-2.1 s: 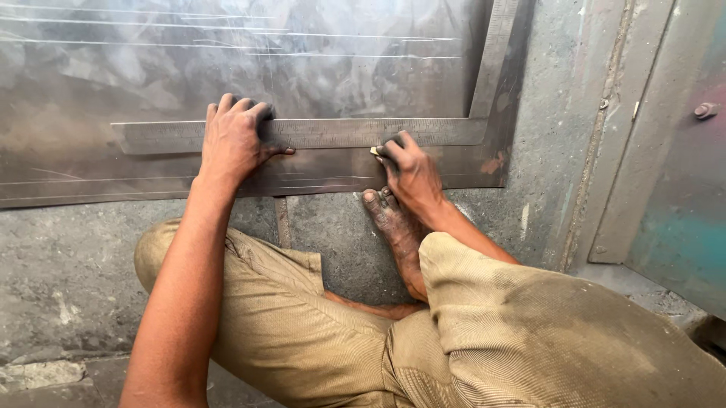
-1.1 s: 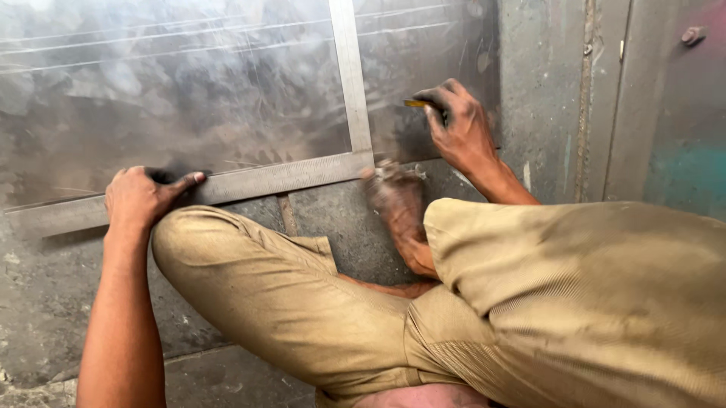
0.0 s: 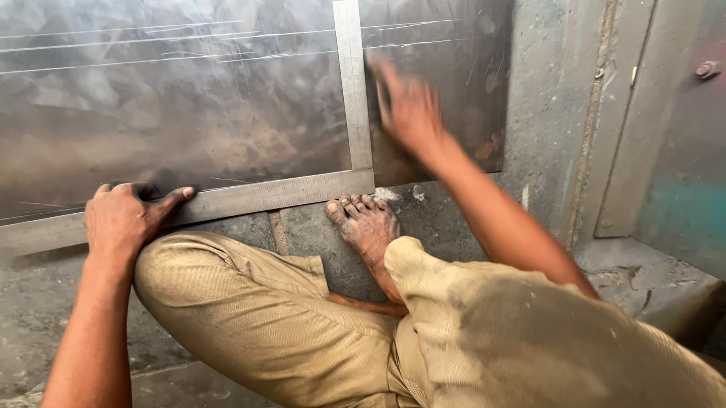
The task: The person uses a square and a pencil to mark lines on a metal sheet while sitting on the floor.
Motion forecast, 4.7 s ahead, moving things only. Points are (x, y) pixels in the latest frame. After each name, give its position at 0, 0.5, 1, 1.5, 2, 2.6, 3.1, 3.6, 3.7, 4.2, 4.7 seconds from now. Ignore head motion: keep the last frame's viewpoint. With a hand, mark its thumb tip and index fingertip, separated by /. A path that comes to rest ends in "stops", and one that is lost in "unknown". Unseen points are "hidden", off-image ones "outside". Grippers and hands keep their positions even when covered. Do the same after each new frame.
L-shaped steel square: (278, 194) (277, 189) (275, 186) (268, 186) (270, 189) (273, 191) (273, 190) (271, 187) (271, 187) (259, 184) (267, 177)
yellow marking pencil: (379, 82) (372, 32) (404, 163) (403, 144) (382, 111) (361, 33) (383, 79) (392, 177) (413, 139) (430, 134) (437, 134)
left hand: (192, 195)/(157, 196) (192, 189)/(153, 191) (189, 189)/(153, 196) (182, 190)/(148, 203) (181, 192)/(141, 210) (185, 194)/(149, 200) (186, 193)/(150, 195) (188, 188)/(153, 197) (174, 176)/(150, 186) (162, 161)/(138, 172) (200, 176)/(165, 172)
right hand: (383, 90)/(379, 52) (378, 46)/(373, 15) (424, 182)/(408, 156) (415, 160)/(407, 131) (394, 133)/(385, 99) (369, 52)/(360, 16) (398, 103)/(392, 61) (404, 191)/(391, 164) (418, 159)/(415, 129) (439, 149)/(436, 144) (443, 149)/(439, 132)

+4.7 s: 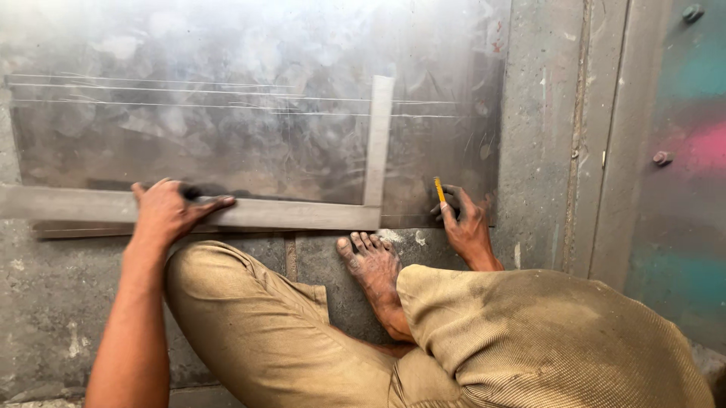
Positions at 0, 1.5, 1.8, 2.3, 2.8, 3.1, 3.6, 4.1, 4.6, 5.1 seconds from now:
L-shaped steel square: (286, 214) (291, 222) (291, 224) (285, 224) (283, 224) (285, 224) (283, 225) (278, 222) (353, 149) (413, 93)
yellow marking pencil: (439, 190) (396, 109) (392, 138) (410, 215) (409, 202) (402, 159) (380, 144) (440, 208) (578, 147) hidden
left hand: (230, 204)/(199, 199) (241, 214)/(198, 221) (242, 214)/(196, 219) (228, 217)/(192, 224) (225, 218)/(189, 222) (228, 216)/(187, 220) (230, 216)/(187, 220) (216, 211)/(187, 214) (310, 126)/(277, 104) (396, 55)/(388, 20)
right hand: (444, 203)/(441, 189) (398, 122)/(398, 94) (395, 148)/(393, 125) (418, 231)/(413, 201) (422, 218)/(414, 193) (411, 171)/(405, 145) (382, 160)/(390, 128) (447, 216)/(449, 202) (575, 147)/(583, 130) (524, 144)/(539, 145)

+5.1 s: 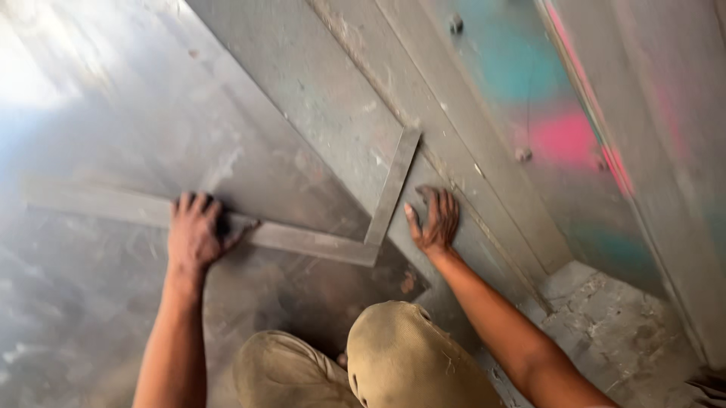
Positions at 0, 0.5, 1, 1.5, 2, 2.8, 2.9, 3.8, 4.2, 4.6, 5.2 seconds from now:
L-shaped steel square: (289, 238) (290, 249) (302, 251) (328, 226) (358, 215) (354, 218) (353, 217) (359, 223) stops
yellow marking pencil: hidden hidden hidden (454, 258) (414, 325) (405, 325) (406, 324) (374, 265) (373, 262) (347, 280) (380, 267)
left hand: (251, 227)/(221, 207) (238, 233)/(224, 233) (228, 229)/(214, 229) (267, 215)/(258, 190) (312, 191)/(320, 162) (306, 192)/(326, 167) (303, 191)/(325, 165) (303, 189)/(325, 165) (302, 188)/(325, 165) stops
right hand: (406, 204)/(421, 188) (418, 215)/(434, 206) (417, 198)/(428, 196) (428, 247)/(443, 248) (409, 325)/(418, 315) (402, 317)/(410, 314) (401, 314)/(410, 312) (370, 266)/(380, 266) (368, 264)/(377, 262) (347, 280)/(358, 276) (377, 274)/(386, 271)

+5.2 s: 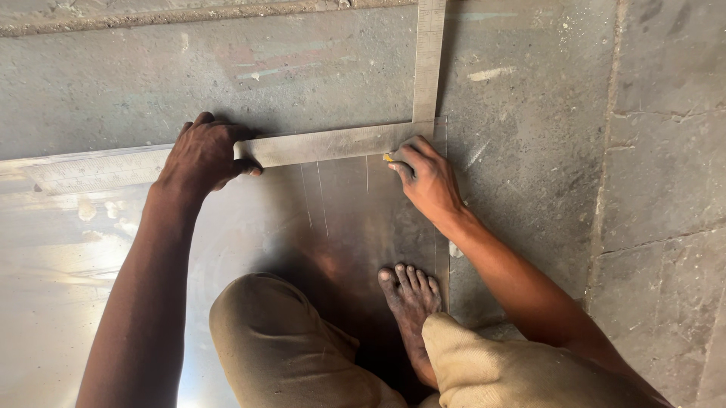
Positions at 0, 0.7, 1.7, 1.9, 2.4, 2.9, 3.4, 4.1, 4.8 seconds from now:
L-shaped steel square: (334, 144) (324, 154) (288, 199) (288, 198) (289, 197) (272, 202) (274, 200) (275, 199) (90, 248)
yellow marking pencil: (389, 158) (419, 183) (387, 136) (392, 188) (391, 187) (396, 163) (370, 159) (379, 182) (363, 221)
left hand: (259, 176)/(254, 136) (257, 178)/(237, 159) (235, 198)/(210, 199) (235, 194)/(207, 194) (236, 193)/(211, 195) (218, 202)/(189, 198) (218, 200)/(186, 200) (214, 200)/(194, 197) (162, 383)/(167, 388)
right hand: (394, 165)/(398, 153) (412, 187)/(416, 177) (391, 156)/(391, 122) (393, 200)/(393, 168) (393, 199)/(392, 167) (397, 181)/(404, 145) (372, 172)/(371, 135) (384, 196)/(384, 163) (404, 356)/(449, 380)

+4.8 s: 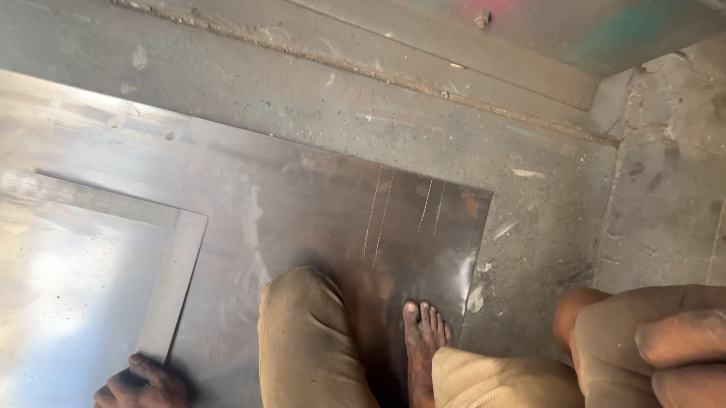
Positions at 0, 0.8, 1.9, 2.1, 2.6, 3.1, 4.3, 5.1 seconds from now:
L-shaped steel square: (136, 209) (167, 230) (284, 361) (286, 392) outside outside outside outside
yellow marking pencil: (432, 241) (446, 278) outside outside outside outside outside outside
left hand: (138, 368)/(137, 377) (145, 368)/(146, 388) (221, 399)/(186, 393) (231, 393)/(206, 391) outside outside outside outside
right hand: (569, 256)/(618, 248) (393, 261)/(414, 246) outside/(405, 401) outside outside outside outside outside

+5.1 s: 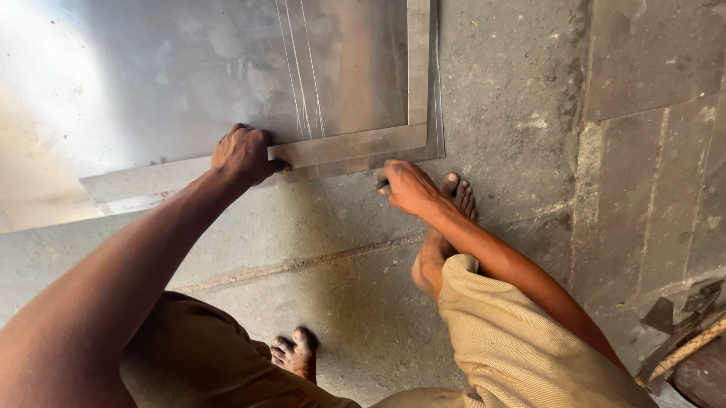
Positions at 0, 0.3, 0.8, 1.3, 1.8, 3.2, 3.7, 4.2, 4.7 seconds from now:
L-shaped steel square: (341, 147) (341, 147) (341, 148) (341, 145) (290, 175) (301, 181) (300, 180) (301, 179) (288, 182)
yellow marking pencil: (391, 160) (394, 159) (392, 159) (411, 165) (431, 170) (405, 134) (400, 183) (396, 189) (410, 168)
left hand: (289, 173)/(269, 152) (286, 173)/(269, 152) (286, 173)/(270, 151) (289, 172)/(266, 153) (241, 172)/(216, 181) (252, 181)/(218, 198) (256, 177)/(222, 195) (256, 178)/(220, 196) (235, 183)/(202, 204)
right hand: (384, 188)/(386, 185) (390, 163)/(395, 154) (391, 162)/(393, 153) (386, 208)/(386, 202) (421, 171)/(424, 165) (411, 150)/(413, 139) (403, 190)/(398, 167) (402, 202)/(396, 178) (412, 182)/(413, 169)

